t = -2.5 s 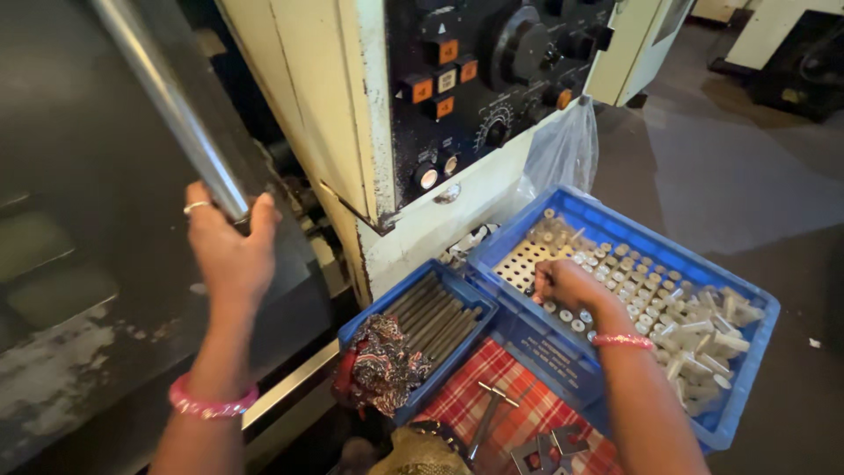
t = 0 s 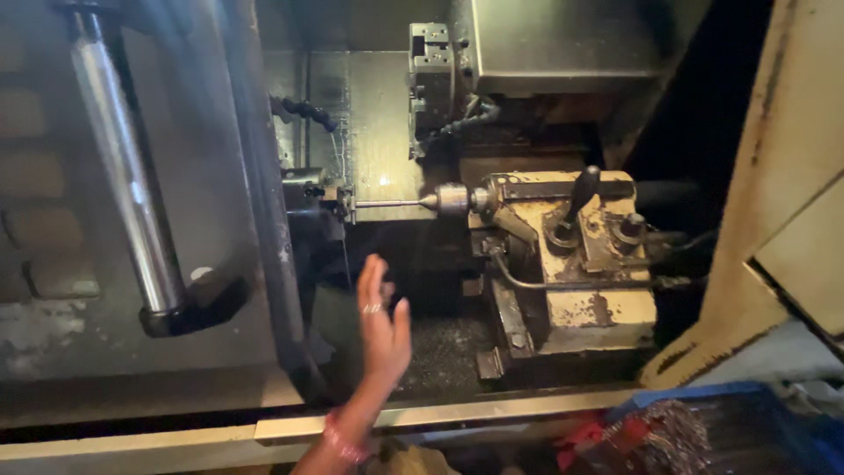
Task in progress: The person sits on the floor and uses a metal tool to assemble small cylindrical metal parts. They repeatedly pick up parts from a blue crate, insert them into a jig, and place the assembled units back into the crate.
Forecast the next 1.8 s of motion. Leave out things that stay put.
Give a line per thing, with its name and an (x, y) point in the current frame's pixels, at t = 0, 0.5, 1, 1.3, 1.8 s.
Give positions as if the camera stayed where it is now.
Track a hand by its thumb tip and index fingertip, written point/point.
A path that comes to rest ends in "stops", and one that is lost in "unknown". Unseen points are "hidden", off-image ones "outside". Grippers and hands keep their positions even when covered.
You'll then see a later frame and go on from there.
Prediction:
shiny machined steel rod: (388, 203) (392, 209) (437, 300) (463, 344) outside
small metal lathe dog clamp: (348, 205) (348, 205) (429, 274) (483, 345) outside
left hand: (397, 300)/(376, 266) (380, 207)/(379, 201) (436, 288)/(436, 283) (457, 354)/(463, 347) outside

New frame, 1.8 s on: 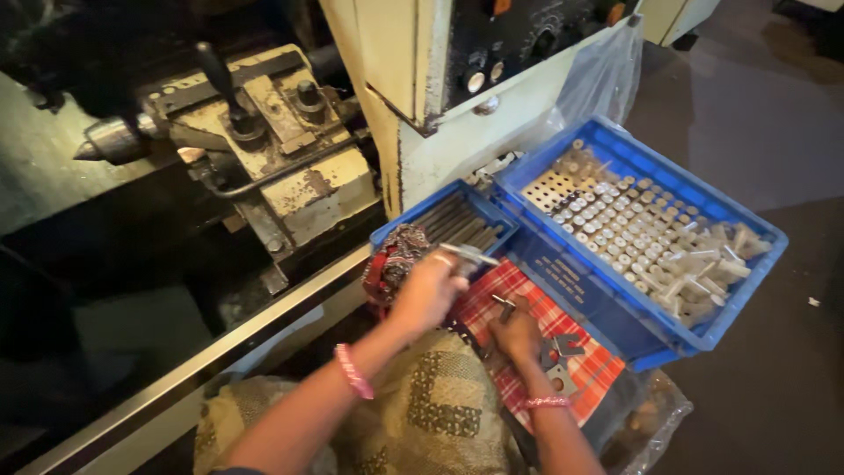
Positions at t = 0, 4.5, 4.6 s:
dark steel rod blank: (497, 332) outside outside
small metal lathe dog clamp: (505, 302) outside outside
left hand: (463, 281)/(465, 268) outside outside
right hand: (494, 318)/(515, 301) (462, 81)/(468, 76) (469, 84)/(475, 79)

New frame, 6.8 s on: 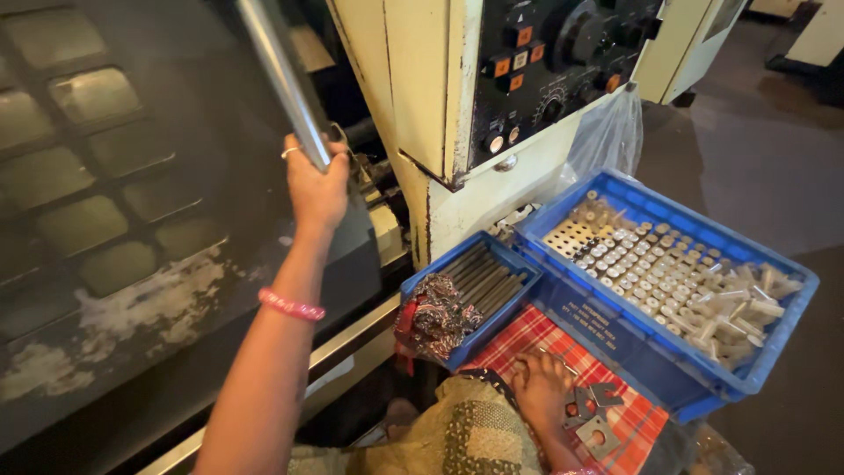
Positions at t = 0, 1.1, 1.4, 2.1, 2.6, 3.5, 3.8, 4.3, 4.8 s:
sliding lathe door with steel handle: (165, 211) (214, 221) (269, 235) stops
shiny machined steel rod: hidden hidden hidden (535, 370) (540, 359) (517, 306) (495, 299) (508, 331) (502, 347)
small metal lathe dog clamp: (558, 360) (558, 360) (558, 360) (550, 348) (536, 352) (555, 327) (543, 330) (527, 334) (527, 334)
left hand: (340, 153)/(318, 136) (373, 139)/(349, 131) (370, 173)/(341, 154) (504, 377)/(502, 356) (507, 377)/(504, 354) (506, 379)/(502, 358) (504, 380)/(499, 359) (499, 373)/(496, 356) (509, 378)/(509, 367)
right hand: (517, 374)/(520, 355) (516, 376)/(517, 361) (519, 372)/(519, 361) (534, 372)/(557, 345) (544, 369)/(546, 339) (536, 317)/(550, 316) (504, 327)/(507, 319) (525, 359)/(528, 354) (523, 385)/(526, 380)

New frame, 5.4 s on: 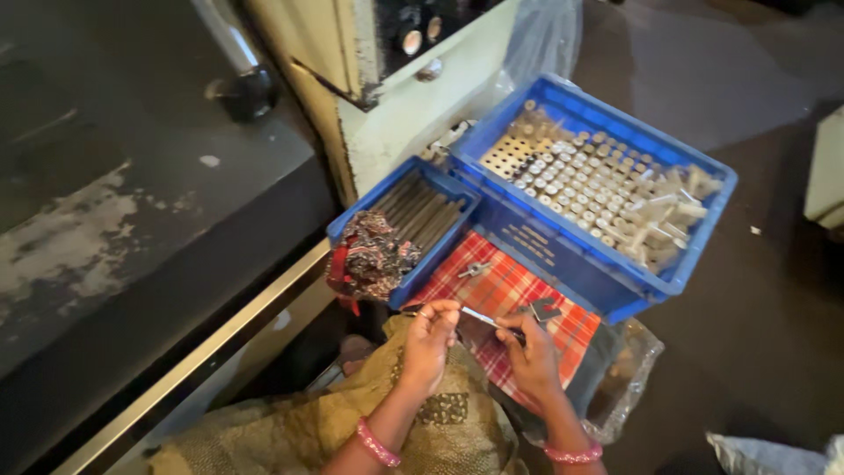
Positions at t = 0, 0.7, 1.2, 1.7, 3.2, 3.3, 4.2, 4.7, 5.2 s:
shiny machined steel rod: (491, 322) (559, 321) (545, 316) (512, 325) (501, 352) stops
dark notched snap gauge: (543, 311) (543, 311) (543, 311) (505, 346) (489, 345) (489, 345) (494, 336) stops
left hand: (453, 314)/(455, 307) (480, 304)/(488, 292) (478, 303)/(488, 295) (496, 320)/(498, 321) (488, 309)/(492, 329) (487, 309)/(492, 329) (487, 309)/(492, 328) (492, 309)/(493, 330) (486, 306)/(490, 324)
right hand: (503, 333)/(505, 325) (557, 331)/(565, 318) (548, 326)/(553, 313) (505, 336)/(508, 331) (510, 353)/(515, 376) (506, 349)/(510, 374) (489, 356)/(494, 357) (490, 363)/(493, 371) (487, 364)/(493, 371)

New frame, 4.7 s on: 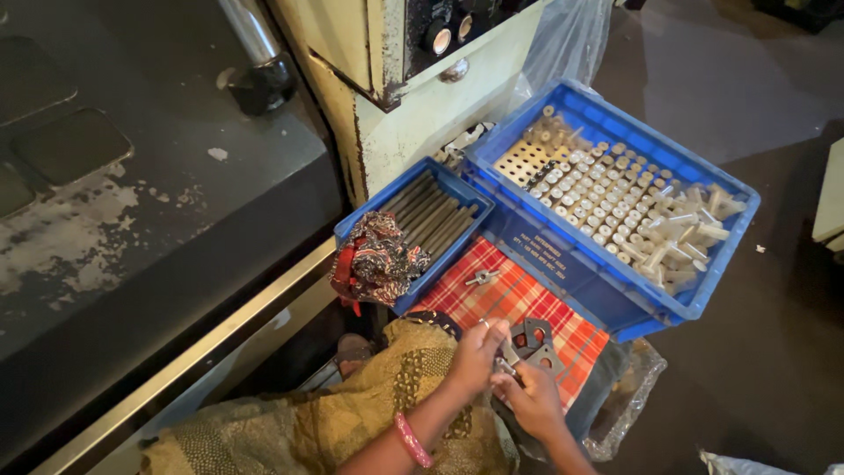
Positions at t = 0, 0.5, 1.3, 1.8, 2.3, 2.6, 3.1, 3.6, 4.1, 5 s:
shiny machined steel rod: (508, 369) (504, 367) (513, 377) (551, 330) (570, 333) (561, 343) (551, 320) (516, 338) (509, 338) (512, 356)
dark notched snap gauge: (506, 352) (502, 350) (504, 347) (524, 331) (541, 305) stops
light steel snap gauge with round hole: (547, 362) (547, 362) (547, 362) (547, 362) (547, 362) (542, 360) (516, 342) (490, 324) (495, 330) (508, 336)
left hand: (504, 323)/(504, 344) (497, 320)/(500, 337) (493, 316)/(499, 333) (503, 322)/(497, 308) (503, 321)/(496, 308) (506, 327)/(502, 314) (515, 327)/(522, 330) (472, 303)/(486, 316) (486, 309)/(501, 329) (495, 318)/(506, 331)
right hand: (497, 377)/(500, 386) (493, 377)/(499, 385) (499, 374)/(511, 385) (536, 327)/(536, 326) (546, 343)/(560, 341) (538, 362)/(560, 353) (538, 330)/(534, 324) (514, 343)/(518, 332) (509, 344)/(517, 338) (498, 359)/(513, 356)

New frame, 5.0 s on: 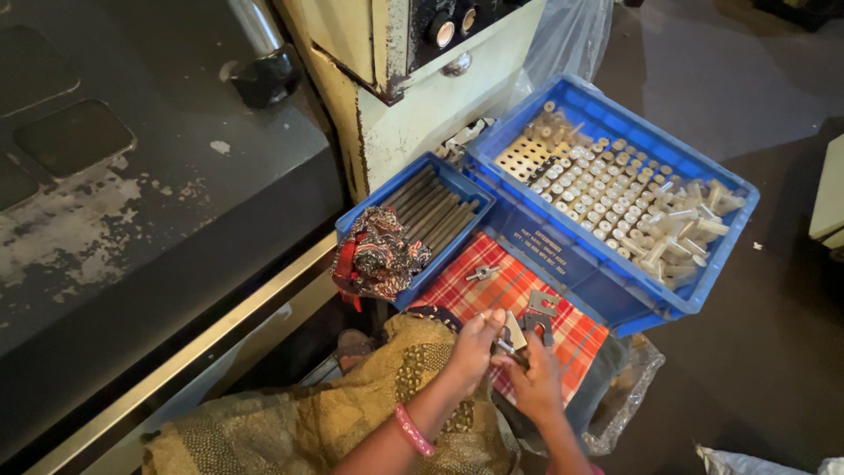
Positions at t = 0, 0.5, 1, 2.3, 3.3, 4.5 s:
shiny machined steel rod: (513, 352) (569, 325) (543, 322) (531, 334) (514, 349) (532, 346)
light steel snap gauge with round hole: (510, 332) (540, 320) (549, 306) stops
dark snap gauge with round hole: (535, 325) (535, 325) (535, 325) (494, 325) (504, 336) (514, 338)
left hand: (497, 315)/(507, 328) (518, 332)/(507, 314) (519, 336)/(511, 317) (478, 303)/(502, 318) (492, 311)/(507, 331) (500, 313)/(511, 330)
right hand: (499, 355)/(514, 353) (548, 323)/(544, 327) (527, 331)/(546, 326) (544, 339)/(534, 327) (517, 348)/(512, 351) (526, 343)/(514, 340)

